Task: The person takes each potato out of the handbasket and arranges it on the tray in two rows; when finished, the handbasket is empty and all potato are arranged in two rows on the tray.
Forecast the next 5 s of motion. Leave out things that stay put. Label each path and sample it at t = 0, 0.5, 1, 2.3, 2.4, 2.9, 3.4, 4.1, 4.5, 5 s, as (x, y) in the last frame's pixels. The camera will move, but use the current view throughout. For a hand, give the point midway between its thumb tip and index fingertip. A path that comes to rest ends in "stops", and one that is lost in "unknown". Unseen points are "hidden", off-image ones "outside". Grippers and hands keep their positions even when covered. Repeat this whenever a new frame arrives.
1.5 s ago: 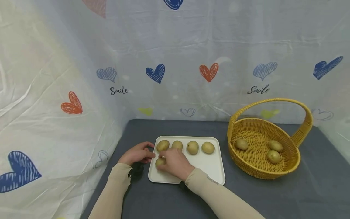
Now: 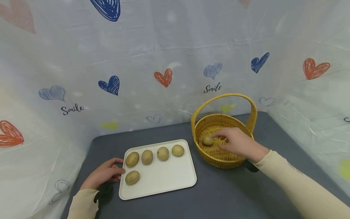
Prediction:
yellow-brown potato: (235, 136) (235, 136) (234, 135) (227, 133) (222, 135) (188, 149) (155, 168) (150, 172) stops
right hand: (215, 143) (233, 132) (232, 135) (223, 133) (219, 136) (185, 152) (151, 170) (147, 173) (144, 173) (143, 173)

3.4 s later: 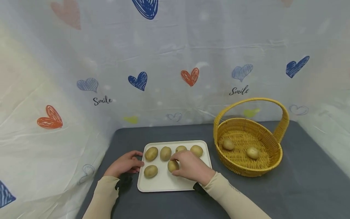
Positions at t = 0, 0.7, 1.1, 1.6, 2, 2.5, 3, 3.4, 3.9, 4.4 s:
yellow-brown potato: (173, 166) (168, 169) (166, 169) stops
right hand: (171, 167) (166, 170) (163, 169) (162, 169) (163, 169) (164, 168) (212, 158) (249, 152) stops

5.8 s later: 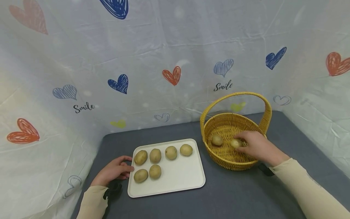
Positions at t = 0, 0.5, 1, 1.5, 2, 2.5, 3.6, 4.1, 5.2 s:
yellow-brown potato: (237, 144) (215, 146) (184, 157) (174, 165) (173, 167) stops
right hand: (232, 143) (212, 147) (181, 159) (171, 166) (170, 168) (170, 169) (172, 168) (173, 165) (216, 137)

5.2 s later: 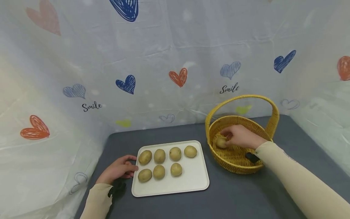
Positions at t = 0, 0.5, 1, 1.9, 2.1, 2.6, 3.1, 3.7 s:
yellow-brown potato: (222, 143) (221, 143) (222, 142) (203, 158) (197, 163) (194, 166) (194, 166) hidden
right hand: (221, 139) (219, 143) (220, 142) (201, 160) (195, 165) (192, 168) (192, 168) unknown

